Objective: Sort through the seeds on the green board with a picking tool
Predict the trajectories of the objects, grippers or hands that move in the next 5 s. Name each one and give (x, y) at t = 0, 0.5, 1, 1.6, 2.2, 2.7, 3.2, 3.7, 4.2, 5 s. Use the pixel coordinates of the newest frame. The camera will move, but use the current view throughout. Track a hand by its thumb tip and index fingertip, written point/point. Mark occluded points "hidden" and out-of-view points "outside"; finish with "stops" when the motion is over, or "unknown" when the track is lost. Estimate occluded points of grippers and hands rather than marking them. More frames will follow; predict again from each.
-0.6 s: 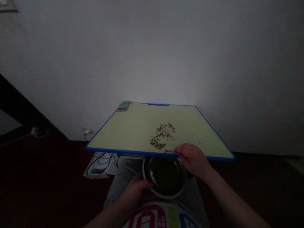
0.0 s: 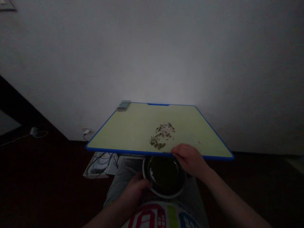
thin picking tool: (169, 153) (171, 152) (170, 152) (164, 152) (169, 151) (171, 147) (173, 145) (175, 144) (174, 143) (174, 138)
right hand: (174, 154)/(170, 155) (177, 153)/(172, 155) (176, 153)/(172, 154) (170, 156)/(165, 154) (177, 154)/(172, 153) (178, 151)/(173, 148) (180, 149)/(174, 147) (182, 146)/(177, 145) (180, 145)/(175, 145) (177, 140)/(173, 139)

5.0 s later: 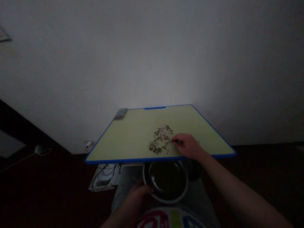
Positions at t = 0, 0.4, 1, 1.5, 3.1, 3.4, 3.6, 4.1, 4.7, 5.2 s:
thin picking tool: (172, 141) (174, 146) (172, 145) (170, 144) (174, 146) (175, 142) (175, 142) (171, 146) (173, 148) (172, 149)
right hand: (176, 143)/(171, 142) (179, 148)/(175, 147) (178, 147)/(173, 146) (174, 145)/(170, 145) (180, 148)/(176, 149) (179, 144)/(176, 143) (179, 145)/(176, 144) (176, 147)/(172, 147) (178, 148)/(174, 148) (177, 149)/(173, 149)

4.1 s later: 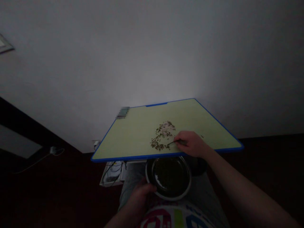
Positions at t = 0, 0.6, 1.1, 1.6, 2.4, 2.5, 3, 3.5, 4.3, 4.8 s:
thin picking tool: (173, 142) (175, 144) (174, 145) (173, 146) (173, 144) (172, 145) (173, 143) (173, 143) (168, 141) (167, 141)
right hand: (178, 143)/(174, 143) (180, 144)/(176, 144) (179, 145)/(175, 145) (177, 147)/(174, 147) (178, 145)/(174, 146) (178, 146)/(174, 147) (178, 145)/(174, 145) (177, 145)/(173, 145) (173, 145)/(167, 143) (171, 145)/(167, 142)

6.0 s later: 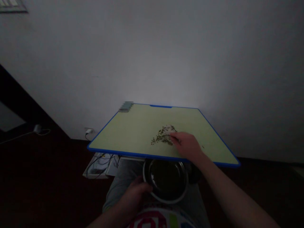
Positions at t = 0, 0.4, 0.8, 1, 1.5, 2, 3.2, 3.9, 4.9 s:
thin picking tool: (167, 136) (174, 116) (167, 123) (164, 125) (167, 123) (162, 120) (149, 132) (162, 118) (166, 123)
right hand: (173, 137)/(169, 134) (176, 119)/(176, 116) (170, 124)/(169, 122) (167, 127)/(165, 125) (171, 125)/(168, 123) (165, 121)/(164, 119) (151, 132)/(148, 131) (166, 121)/(162, 118) (169, 125)/(168, 124)

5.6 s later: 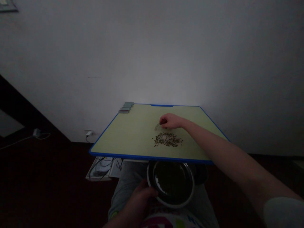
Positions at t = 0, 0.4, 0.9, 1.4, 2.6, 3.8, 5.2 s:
steel bowl of green beans: (171, 183) (170, 183) (171, 182) (170, 183) (171, 183) (172, 183) (154, 176)
thin picking tool: (159, 125) (157, 130) (179, 127) (184, 133) (186, 141) stops
left hand: (158, 194)/(160, 177) (158, 194)/(160, 176) (159, 195)/(160, 175) (160, 194)/(160, 175) (160, 194)/(161, 175) (162, 195)/(162, 174) (142, 182)/(143, 174)
right hand: (162, 127)/(160, 126) (161, 130)/(159, 129) (183, 128)/(181, 127) (187, 136)/(185, 133) (189, 145)/(186, 142) stops

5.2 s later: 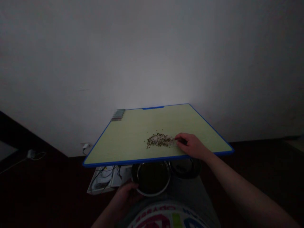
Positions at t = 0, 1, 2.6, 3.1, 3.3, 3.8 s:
steel bowl of green beans: (151, 177) (149, 177) (156, 179) (157, 181) stops
left hand: (139, 185)/(140, 177) (137, 180)/(138, 176) (147, 192)/(147, 178) stops

